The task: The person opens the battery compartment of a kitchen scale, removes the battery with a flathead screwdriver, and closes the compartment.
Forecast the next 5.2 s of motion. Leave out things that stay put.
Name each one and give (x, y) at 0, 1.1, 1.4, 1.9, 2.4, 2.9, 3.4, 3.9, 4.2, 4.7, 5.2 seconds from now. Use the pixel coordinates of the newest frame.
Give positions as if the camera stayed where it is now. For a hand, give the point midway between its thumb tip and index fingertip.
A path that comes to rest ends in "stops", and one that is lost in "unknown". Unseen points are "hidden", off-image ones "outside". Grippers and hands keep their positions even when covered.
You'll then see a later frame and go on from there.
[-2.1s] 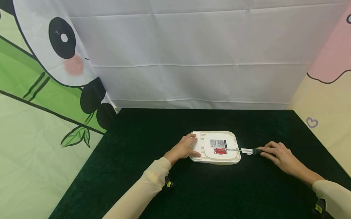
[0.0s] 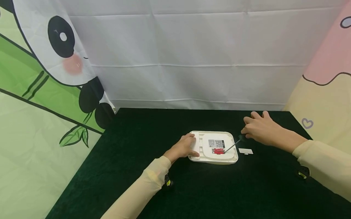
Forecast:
screwdriver with dark green handle: (240, 139) (253, 148) (254, 151) (256, 154) (260, 154) (278, 144) (280, 147) (280, 148) (276, 154) stops
right hand: (238, 136) (251, 148) (251, 150) (252, 150) (256, 149) (270, 142) (273, 146) (272, 144) (260, 139) (234, 141) (219, 150)

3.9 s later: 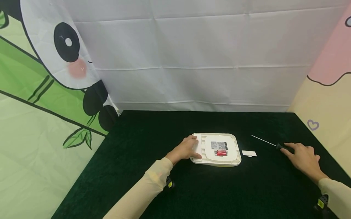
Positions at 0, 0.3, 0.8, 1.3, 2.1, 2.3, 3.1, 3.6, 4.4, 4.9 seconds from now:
screwdriver with dark green handle: (279, 146) (269, 152) stops
red battery: (222, 151) (222, 151) (222, 151) (222, 151) (220, 153) (221, 153) (232, 151) (251, 150) (272, 155) (272, 155)
right hand: (276, 146) (264, 141) (237, 143) (221, 152) (220, 153) (220, 152) (233, 152) (252, 152) (272, 157) (272, 159)

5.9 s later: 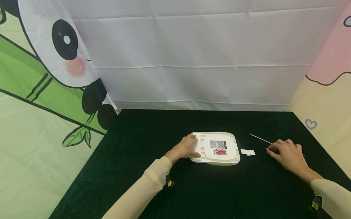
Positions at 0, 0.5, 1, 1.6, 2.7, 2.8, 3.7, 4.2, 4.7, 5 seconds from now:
red battery: (220, 153) (220, 153) (220, 153) (220, 152) (220, 154) (220, 154) (230, 151) (244, 151) (256, 150) (263, 151)
right hand: (261, 151) (236, 146) (219, 151) (219, 153) (218, 155) (217, 155) (228, 154) (243, 153) (255, 153) (262, 154)

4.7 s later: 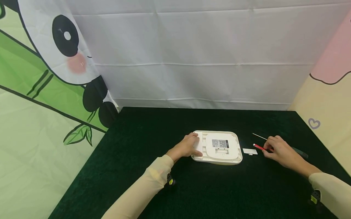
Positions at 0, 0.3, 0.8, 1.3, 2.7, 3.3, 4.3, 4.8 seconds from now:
red battery: (259, 147) (267, 148) (273, 151) (273, 152) hidden hidden hidden hidden
white plastic battery cover: (250, 151) (250, 151) (250, 151) (250, 151) (250, 151) (250, 151) (250, 148) (250, 142)
right hand: (258, 151) (265, 152) (271, 156) (271, 156) (250, 154) (250, 155) (251, 149) (250, 144)

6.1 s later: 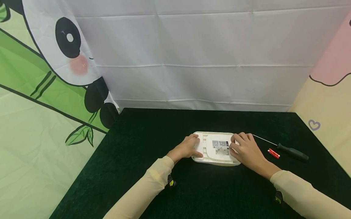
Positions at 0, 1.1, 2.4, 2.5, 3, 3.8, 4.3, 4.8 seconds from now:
right hand: (225, 149) (222, 152) (220, 145) (221, 143) (222, 143) (238, 145) (236, 152) (235, 152)

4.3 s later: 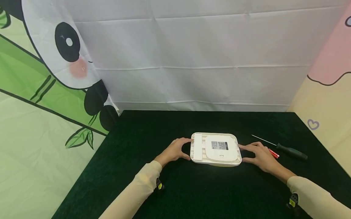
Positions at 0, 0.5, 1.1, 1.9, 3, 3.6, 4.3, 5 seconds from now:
white and yellow kitchen scale: (216, 149) (216, 149) (216, 148) (217, 146) (218, 140) stops
white plastic battery cover: (221, 153) (221, 153) (221, 151) (222, 145) hidden hidden hidden hidden
left hand: (187, 149) (187, 148) (186, 148) (186, 145) (186, 139) (187, 136) (187, 135) (187, 131)
right hand: (235, 152) (235, 152) (235, 151) (238, 146) (237, 142) (237, 141) (237, 140) (234, 140)

